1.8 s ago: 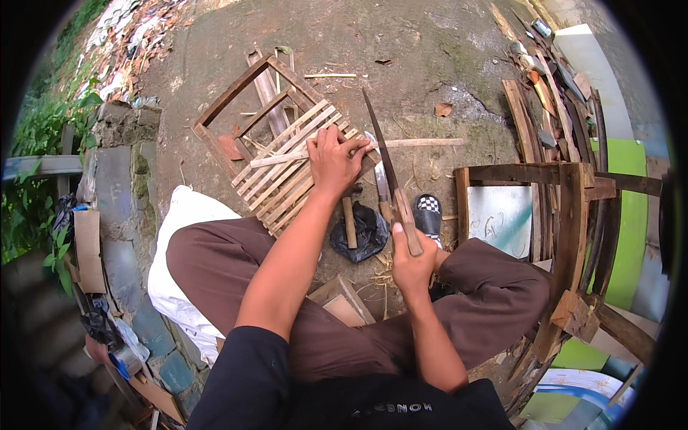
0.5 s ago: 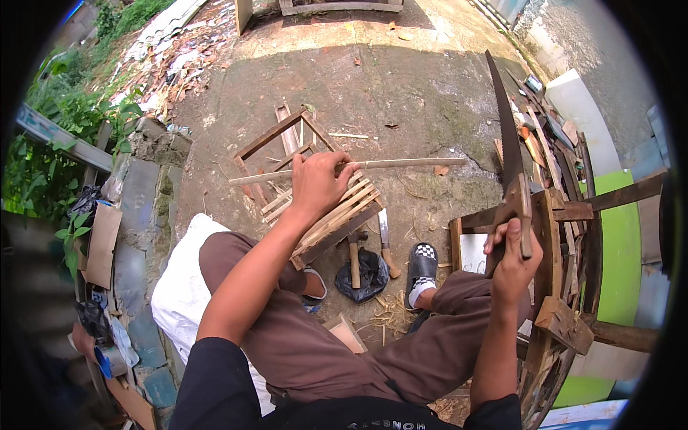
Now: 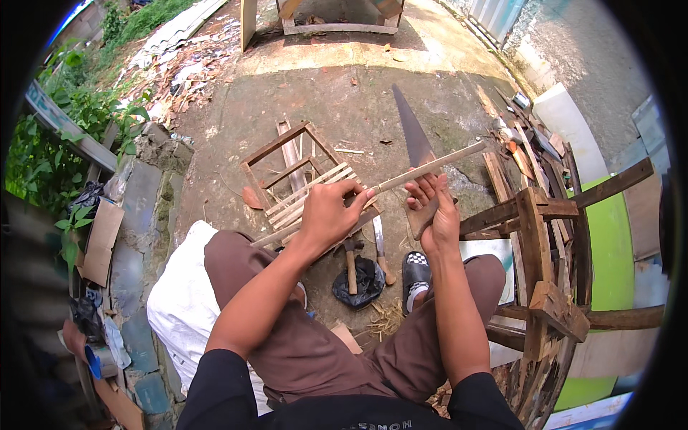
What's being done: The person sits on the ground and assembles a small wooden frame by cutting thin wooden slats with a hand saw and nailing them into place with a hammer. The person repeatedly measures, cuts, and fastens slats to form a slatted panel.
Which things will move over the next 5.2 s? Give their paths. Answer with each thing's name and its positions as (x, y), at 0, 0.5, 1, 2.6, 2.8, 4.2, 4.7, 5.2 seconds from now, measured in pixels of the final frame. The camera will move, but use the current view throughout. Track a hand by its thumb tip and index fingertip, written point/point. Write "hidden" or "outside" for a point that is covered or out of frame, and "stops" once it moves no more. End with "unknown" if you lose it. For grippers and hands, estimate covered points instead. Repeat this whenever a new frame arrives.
hand saw: (420, 159) (425, 183) (472, 177) (399, 246) stops
thin wooden slat: (371, 192) (380, 206) (395, 201) (313, 181) (301, 181) (279, 218) (284, 209) (291, 219)
left hand: (371, 192)/(359, 194) (384, 208)/(375, 206) (395, 204)/(383, 203) (264, 209)/(264, 210) (259, 212)/(260, 214) (245, 225)/(246, 228) (245, 214)/(247, 214) (259, 225)/(257, 228)
right hand: (445, 173)/(423, 168) (442, 180)/(430, 182) (437, 186)/(437, 188) (387, 183)/(393, 188) (375, 190)/(387, 182) (370, 210)/(384, 204) (317, 197)/(317, 194) (326, 207)/(326, 204)

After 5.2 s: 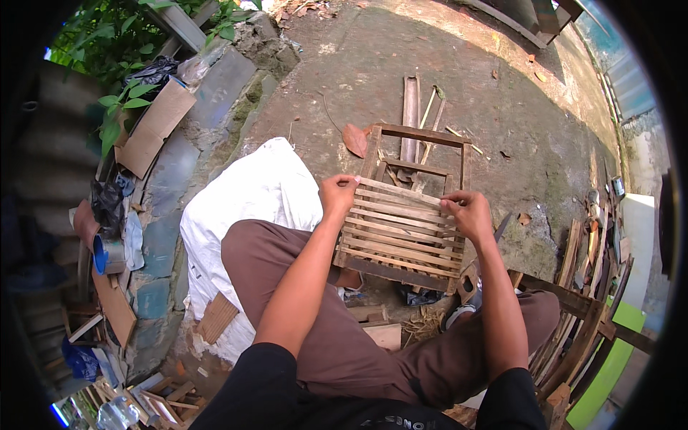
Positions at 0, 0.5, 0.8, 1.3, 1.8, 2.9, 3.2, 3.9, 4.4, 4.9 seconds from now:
right hand: (445, 202)/(444, 198) (469, 209)/(471, 204) (467, 207)/(469, 204) (468, 207)/(468, 205) (472, 203)/(469, 203) (467, 206)/(469, 206) (467, 206)/(469, 207) (467, 204)/(468, 206) (464, 204)/(466, 201) (465, 200)/(464, 190)

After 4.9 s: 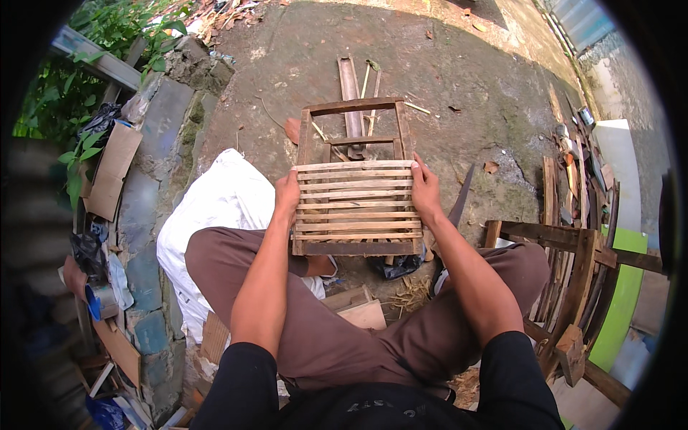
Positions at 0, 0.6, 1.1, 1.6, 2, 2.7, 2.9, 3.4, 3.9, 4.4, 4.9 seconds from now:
thin wooden slat: (355, 164) (348, 148) (348, 149) (345, 143) stops
slatted wooden frame: (356, 178) (348, 157) stops
left hand: (292, 166)/(305, 174) (285, 148)/(297, 157) (291, 152)/(297, 161) (283, 147)/(284, 151) (334, 157)/(328, 142) (396, 276)/(401, 266) (392, 284)/(393, 271) (379, 280)/(376, 265) stops
right hand: (414, 162)/(412, 153) (410, 146)/(408, 133) (404, 141)/(403, 137) (415, 139)/(417, 133) (445, 193)/(448, 185) (407, 259)/(399, 257) (413, 268)/(409, 263) (399, 266)/(396, 262) stops

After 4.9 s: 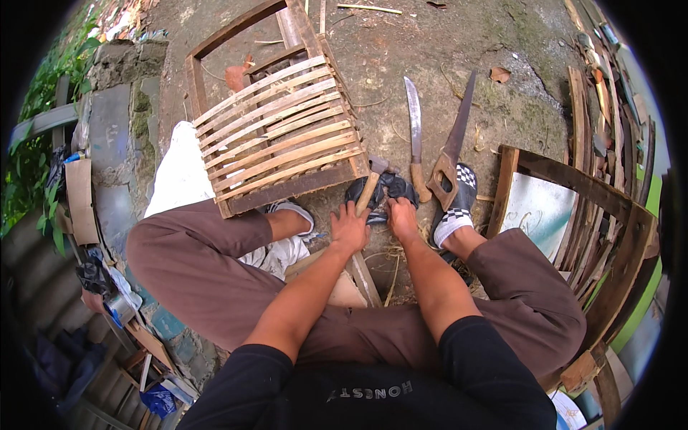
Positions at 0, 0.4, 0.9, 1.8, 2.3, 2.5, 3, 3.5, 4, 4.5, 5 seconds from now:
thin wooden slat: (257, 85) (257, 85) (257, 85) (257, 85) (257, 85) (257, 85) (257, 85) (257, 85) (263, 93) stops
small metal nail: hidden (393, 202) (398, 200) (392, 202) (389, 202) (388, 201) (435, 114) (377, 23) (362, 58) (352, 53) (341, 59)
left hand: (368, 229)/(367, 210) (371, 220)/(370, 205) (388, 205)/(388, 200) (380, 197)/(384, 202) (381, 197)/(385, 202) (379, 197)/(382, 200) (405, 204)/(402, 193) (277, 79)/(277, 73) (308, 70)/(305, 60) (317, 69)/(312, 63) (317, 70)/(314, 70)
right hand: (389, 208)/(388, 203) (391, 201)/(393, 202) (397, 196)/(397, 200) (399, 194)/(396, 196) (389, 197)/(390, 200) (390, 198)/(392, 202) (439, 117)/(443, 119) (387, 22)/(389, 25) (363, 57)/(367, 58) (352, 52)/(357, 51) (344, 57)/(347, 53)

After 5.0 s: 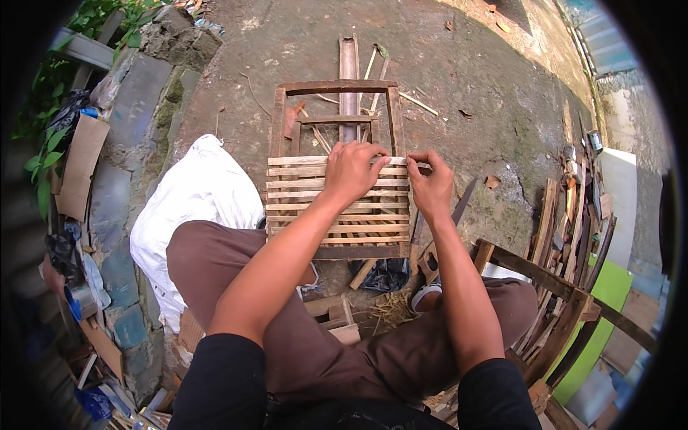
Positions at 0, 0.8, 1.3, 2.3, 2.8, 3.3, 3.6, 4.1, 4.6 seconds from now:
left hand: (388, 160)/(383, 157) (389, 159)/(384, 157) (389, 159)/(384, 157) (397, 155)/(400, 149) stops

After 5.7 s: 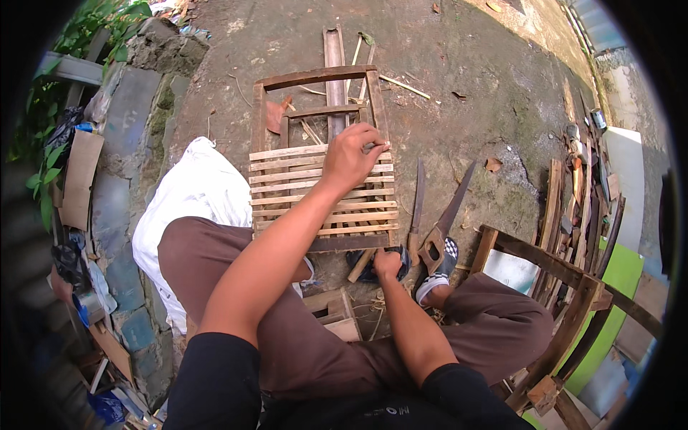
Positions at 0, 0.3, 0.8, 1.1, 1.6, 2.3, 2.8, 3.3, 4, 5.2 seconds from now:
claw hammer with wooden handle: (362, 263) (365, 265) (422, 242) (496, 190) (405, 166) (406, 159) (414, 163) (405, 165) (407, 164) (404, 174)
left hand: (388, 147)/(382, 143) (383, 144)/(378, 140) (389, 143)/(383, 140) (388, 143)/(383, 139) (385, 145)/(382, 139) (387, 145)/(383, 140) (385, 146)/(383, 141) (383, 146)/(384, 140) (383, 145)/(380, 136) (381, 143)/(373, 132)
right hand: (381, 244)/(384, 254) (363, 248)/(377, 251) (412, 236)/(408, 248) (487, 187)/(486, 173) (421, 182)/(427, 147) (419, 179)/(424, 142) (424, 175)/(430, 146) (417, 178)/(420, 147) (420, 176)/(423, 145) (418, 188)/(420, 165)

